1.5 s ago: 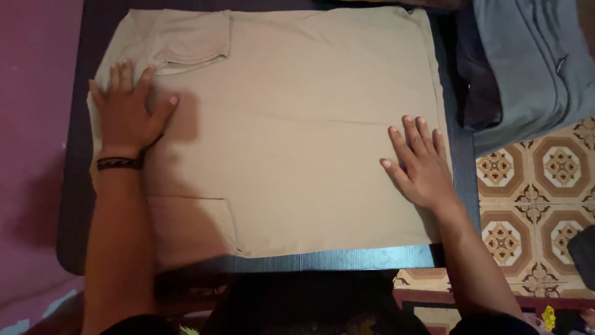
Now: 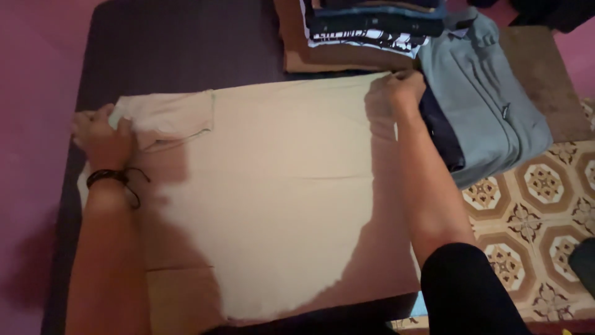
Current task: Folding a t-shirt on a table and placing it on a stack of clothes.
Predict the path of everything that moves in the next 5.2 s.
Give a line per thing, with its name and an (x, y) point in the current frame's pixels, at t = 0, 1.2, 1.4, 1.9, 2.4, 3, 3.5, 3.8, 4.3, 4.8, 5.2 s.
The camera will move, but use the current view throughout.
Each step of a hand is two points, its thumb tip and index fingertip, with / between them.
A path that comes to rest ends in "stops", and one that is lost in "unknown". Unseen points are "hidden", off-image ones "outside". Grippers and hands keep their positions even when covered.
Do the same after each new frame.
beige t-shirt: (260, 191) (269, 202) (260, 208) (260, 231) (257, 228) (257, 228) (257, 228) (257, 228) (258, 195) (266, 199) (261, 205)
left hand: (124, 120)/(111, 107) (133, 108)/(127, 107) (115, 138)/(117, 131) (123, 215)/(131, 205) (148, 189)/(150, 185) (218, 200)/(201, 165) (195, 185)/(175, 155) (186, 179)/(167, 151) (198, 157)/(179, 126) (138, 252)/(98, 292) (136, 311)/(118, 325)
right hand: (400, 81)/(396, 85) (397, 85)/(396, 86) (414, 107)/(413, 106) (418, 178)/(412, 173) (379, 170)/(384, 164) (287, 175)/(280, 152) (377, 146)/(383, 117) (354, 155)/(360, 123) (347, 146)/(349, 117) (404, 236)/(413, 220) (417, 255)/(434, 265)

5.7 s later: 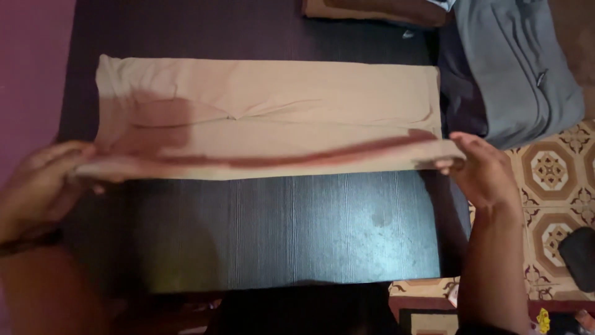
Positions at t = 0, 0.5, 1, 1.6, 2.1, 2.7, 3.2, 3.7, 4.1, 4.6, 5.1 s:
beige t-shirt: (270, 126) (269, 118) (264, 117) (264, 121) (263, 126) (267, 114) (263, 117) (263, 123) (269, 135) stops
left hand: (93, 156)/(106, 150) (131, 126)/(127, 132) (136, 126)/(118, 105) (202, 135)/(185, 95) (188, 85)/(181, 51) (246, 79)/(224, 47) (252, 119)/(246, 84) (259, 137)/(255, 105) (270, 145)/(274, 112) stops
right hand: (460, 143)/(451, 138) (435, 139)/(440, 134) (391, 133)/(399, 120) (352, 142)/(359, 107) (348, 207)/(370, 170) (294, 156)/(286, 123) (273, 166)/(266, 132) (275, 171)/(264, 132) (283, 240)/(265, 198) (298, 290)/(267, 259) (256, 292)/(224, 262)

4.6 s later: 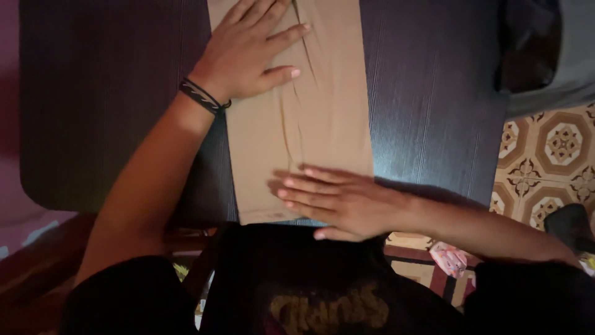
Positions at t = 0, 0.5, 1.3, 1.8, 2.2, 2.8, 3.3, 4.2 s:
beige t-shirt: (299, 61) (299, 61) (299, 61) (299, 61) (299, 61) (299, 78) (298, 28) (292, 18)
left hand: (301, 71)/(308, 25) (301, 74)/(311, 28) (304, 81)/(308, 32) (307, 80)/(313, 33) (263, 163)/(261, 164) (261, 215)/(256, 215) (216, 14)/(247, 22) (272, 96)/(269, 62)
right hand: (308, 235)/(280, 200) (263, 231)/(231, 195) (290, 193)/(268, 158) (295, 167)/(284, 123) (370, 182)/(359, 182) (382, 195)/(378, 196) (378, 17)/(375, 2) (292, 96)/(290, 61)

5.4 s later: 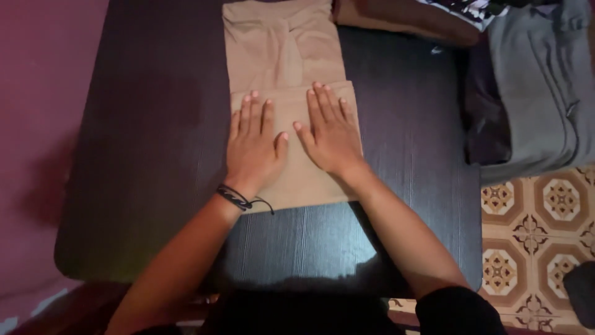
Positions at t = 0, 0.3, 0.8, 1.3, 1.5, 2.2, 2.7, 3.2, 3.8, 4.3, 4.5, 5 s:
beige t-shirt: (290, 112) (293, 107) (303, 135) (302, 138) (302, 138) (303, 185) (298, 202) (296, 136) (292, 137) (292, 131) (293, 134) (291, 143)
left hand: (285, 135)/(269, 100) (289, 135)/(270, 99) (298, 167)/(280, 131) (285, 231)/(274, 207) (269, 276)/(269, 237) (272, 268)/(265, 267) (251, 293)/(257, 289) (236, 130)/(243, 128) (246, 130)/(224, 116) (235, 127)/(227, 122) (245, 138)/(219, 121) (246, 153)/(232, 137)
right hand: (296, 124)/(311, 90) (321, 114)/(343, 86) (338, 122)/(347, 92) (352, 236)/(343, 213) (348, 248)/(343, 221) (369, 274)/(362, 249) (372, 267)/(352, 260) (364, 119)/(359, 117) (338, 117)/(345, 114) (346, 107)/(349, 106) (337, 117)/(343, 106) (339, 127)/(346, 113)

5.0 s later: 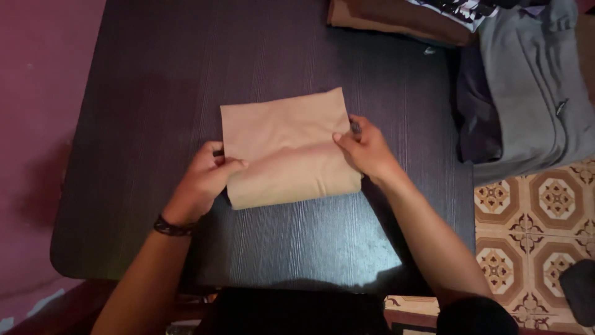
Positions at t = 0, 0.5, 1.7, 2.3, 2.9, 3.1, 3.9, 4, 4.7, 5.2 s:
left hand: (246, 161)/(231, 146) (242, 171)/(234, 153) (289, 190)/(265, 149) (283, 180)/(268, 150) (280, 175)/(267, 145) (281, 159)/(266, 129) (275, 136)/(249, 107) (264, 130)/(238, 104) (249, 122)/(240, 106) (249, 115)/(235, 91)
right hand: (336, 134)/(343, 120) (339, 149)/(348, 126) (292, 184)/(292, 144) (287, 186)/(288, 151) (325, 184)/(337, 145) (318, 165)/(331, 127) (322, 117)/(335, 89) (333, 100)/(346, 79) (321, 105)/(333, 95) (338, 91)/(348, 81)

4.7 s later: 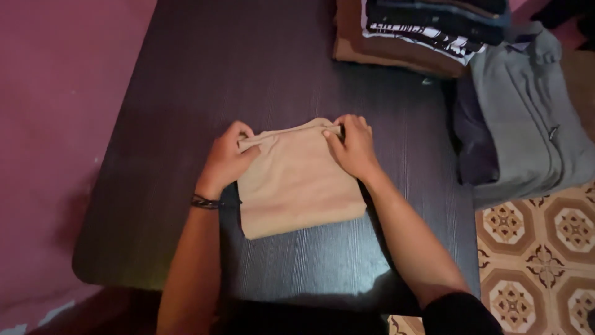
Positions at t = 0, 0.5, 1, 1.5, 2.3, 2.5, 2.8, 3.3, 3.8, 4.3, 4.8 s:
beige t-shirt: (297, 179) (300, 173) (309, 174) (268, 160) (278, 156) (277, 148) (279, 152) (284, 160) stops
left hand: (258, 149)/(250, 135) (259, 143)/(246, 122) (337, 118)/(344, 109) (252, 96)/(284, 104) (229, 150)/(226, 115) (230, 138)/(216, 107) (237, 146)/(226, 110) (272, 183)/(260, 152) (282, 197)/(261, 160) (276, 154)/(245, 130) (284, 173)/(248, 134)
right hand: (326, 135)/(336, 126) (340, 123)/(349, 114) (270, 228)/(258, 223) (322, 118)/(327, 99) (317, 128)/(324, 125) (314, 149)/(318, 125) (317, 159)/(319, 126) (287, 178)/(292, 147) (316, 178)/(328, 142) (292, 146)/(308, 115) (294, 165)/(308, 131)

